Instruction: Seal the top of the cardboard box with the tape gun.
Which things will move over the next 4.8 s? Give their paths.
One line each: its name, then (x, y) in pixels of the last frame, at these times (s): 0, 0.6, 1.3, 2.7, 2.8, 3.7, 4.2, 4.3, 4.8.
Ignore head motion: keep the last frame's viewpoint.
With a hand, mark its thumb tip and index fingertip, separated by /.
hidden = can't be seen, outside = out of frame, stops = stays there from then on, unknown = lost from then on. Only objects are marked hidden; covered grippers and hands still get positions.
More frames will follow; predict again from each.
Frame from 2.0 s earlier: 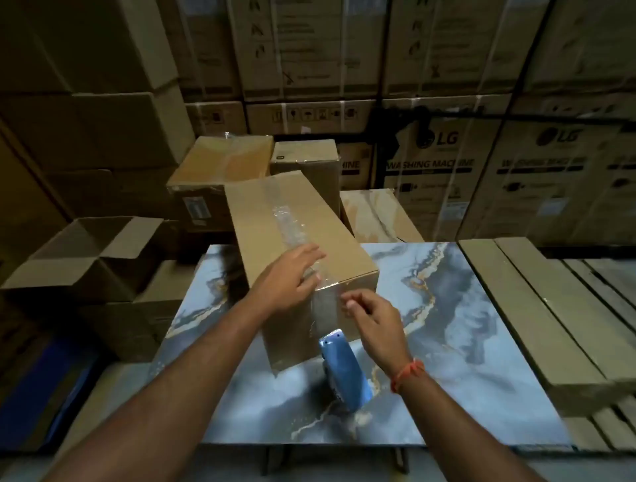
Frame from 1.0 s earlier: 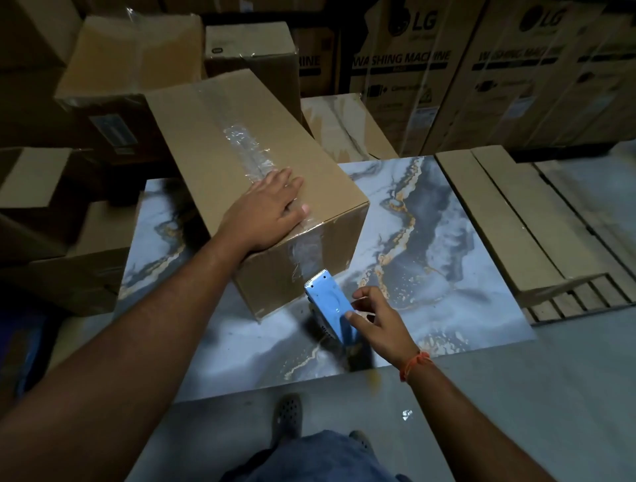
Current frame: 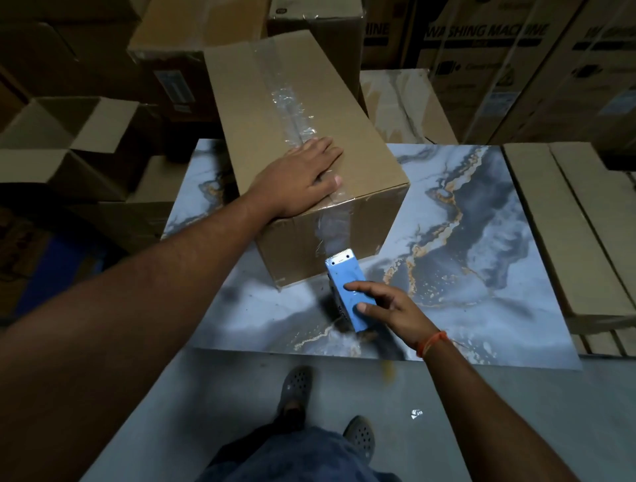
blue tape gun with clear tape roll: (351, 291) (359, 309) (362, 314) (354, 298) (353, 296) (354, 294) (356, 350) (358, 342) (389, 289)
left hand: (336, 177)/(337, 147) (337, 178)/(337, 149) (337, 176)/(339, 145) (348, 160)/(337, 124) stops
right hand: (360, 306)/(350, 288) (363, 305)/(359, 281) (360, 306)/(357, 288) (345, 276)/(342, 264) (344, 273)/(341, 263) (345, 268)/(341, 261) (357, 323)/(349, 320) (357, 322)/(350, 313) (378, 305)/(375, 288)

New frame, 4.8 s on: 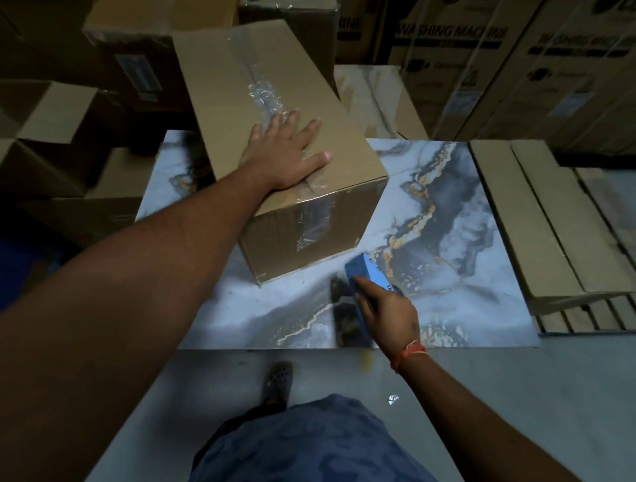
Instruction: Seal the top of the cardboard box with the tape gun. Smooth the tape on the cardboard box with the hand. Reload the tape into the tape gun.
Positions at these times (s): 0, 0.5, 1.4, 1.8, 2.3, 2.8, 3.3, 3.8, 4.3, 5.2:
blue tape gun with clear tape roll: (370, 280) (408, 284) (400, 290) (400, 290) (400, 290) (400, 290) (400, 290) (404, 281) (417, 281) (437, 248)
left hand: (329, 154)/(316, 118) (329, 152)/(316, 116) (311, 167)/(315, 130) (302, 177)/(307, 145) (325, 207)/(339, 158) (318, 180)/(338, 153) (322, 177)/(343, 147) (389, 236)/(401, 228) (359, 265)/(368, 262) (428, 254)/(406, 241)
right hand: (360, 296)/(356, 280) (398, 306)/(383, 280) (290, 223)/(327, 225) (287, 226)/(329, 218) (326, 231)/(361, 196) (301, 219)/(344, 197) (315, 226)/(333, 234) (392, 288)/(392, 274) (401, 292)/(390, 260) (417, 279)/(419, 275)

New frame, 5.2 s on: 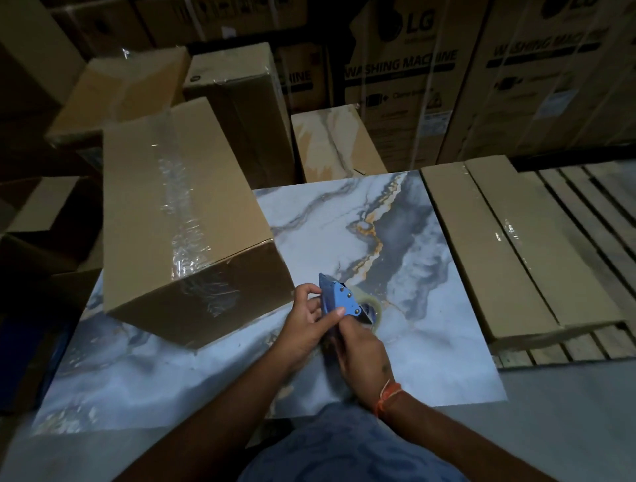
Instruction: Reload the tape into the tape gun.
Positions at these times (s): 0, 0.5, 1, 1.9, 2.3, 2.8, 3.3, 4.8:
blue tape gun with clear tape roll: (346, 303) (348, 309) (344, 320) (346, 325) (346, 323) (344, 323) (345, 321) (353, 322)
left hand: (342, 309)/(324, 295) (345, 321)/(327, 286) (336, 330)/(325, 296) (341, 335)/(335, 302) (341, 333)/(334, 299) (342, 331)/(333, 298) (340, 331)/(330, 298) (365, 337)/(341, 301)
right hand: (335, 337)/(336, 333) (337, 352)/(328, 334) (372, 299)/(363, 291) (368, 314)/(347, 290) (367, 316)/(345, 291) (363, 322)/(347, 291) (346, 347)/(345, 289) (380, 311)/(368, 300)

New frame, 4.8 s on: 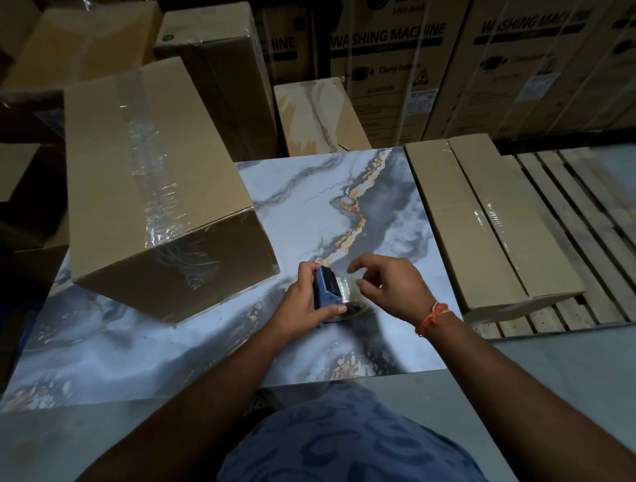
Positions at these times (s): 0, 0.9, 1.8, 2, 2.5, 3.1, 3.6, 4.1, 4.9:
blue tape gun with clear tape roll: (335, 292) (333, 293) (326, 283) (322, 285) (321, 278) (314, 287) (314, 285) (318, 283) (319, 294)
left hand: (346, 307)/(323, 273) (340, 312)/(320, 275) (335, 301)/(320, 268) (331, 302)/(317, 267) (325, 295)/(313, 259) (329, 308)/(312, 269) (324, 311)/(312, 262) (325, 312)/(318, 261) (334, 314)/(320, 269)
right hand: (361, 282)/(350, 271) (361, 282)/(358, 285) (357, 270)/(354, 270) (356, 272)/(351, 272) (362, 259)/(359, 257) (346, 270)/(343, 269) (352, 262)/(349, 262) (371, 263)/(368, 260) (365, 273)/(361, 273)

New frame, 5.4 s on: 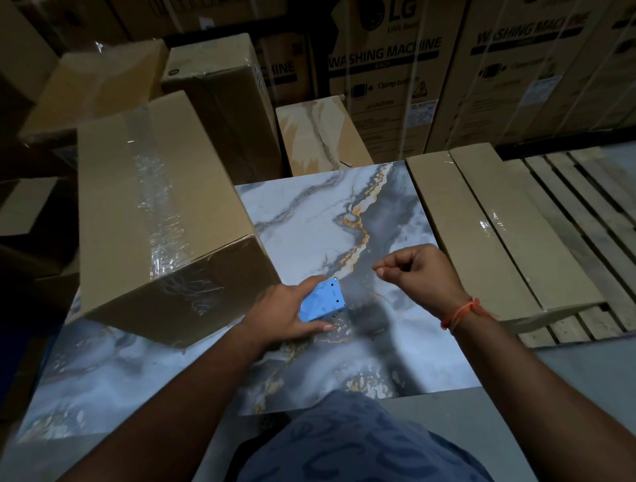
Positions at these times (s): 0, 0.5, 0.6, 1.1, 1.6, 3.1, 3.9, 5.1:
blue tape gun with clear tape roll: (321, 301) (333, 317) (342, 320) (375, 322) (349, 327) stops
left hand: (332, 323)/(326, 274) (338, 339)/(336, 300) (347, 344)/(340, 307) (382, 331)/(365, 308) (383, 305)/(373, 292) (405, 297)/(412, 282) (396, 302)/(410, 295) (397, 305)/(399, 305)
right hand: (382, 271)/(379, 268) (409, 295)/(406, 292) (417, 302)/(415, 296) (438, 311)/(441, 300) (439, 311)/(441, 295) (420, 314)/(430, 318) (417, 314)/(419, 310) (401, 314)/(409, 308)

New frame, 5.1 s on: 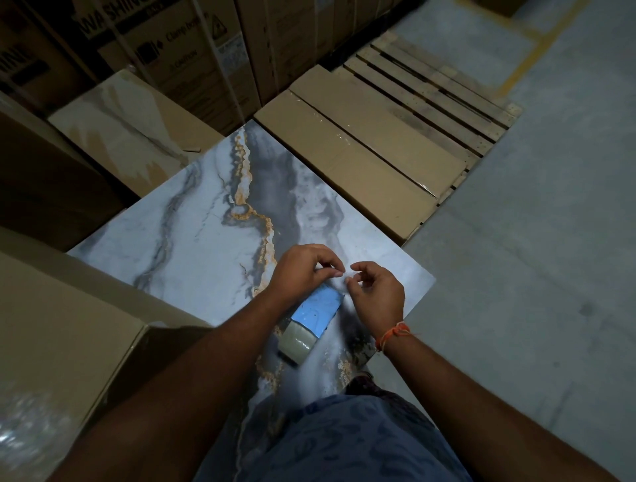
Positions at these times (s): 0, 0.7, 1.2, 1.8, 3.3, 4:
blue tape gun with clear tape roll: (311, 321) (311, 321) (309, 323) (311, 322) (325, 318) (341, 345)
left hand: (340, 273)/(342, 271) (320, 273)/(313, 282) (325, 290)/(314, 293) (320, 298)/(316, 288) (345, 329)/(346, 319) (340, 375)/(321, 356)
right hand: (348, 278)/(350, 268) (339, 302)/(337, 299) (335, 303)/(331, 307) (346, 311)/(341, 306) (385, 324)/(379, 308) (374, 363)/(360, 335)

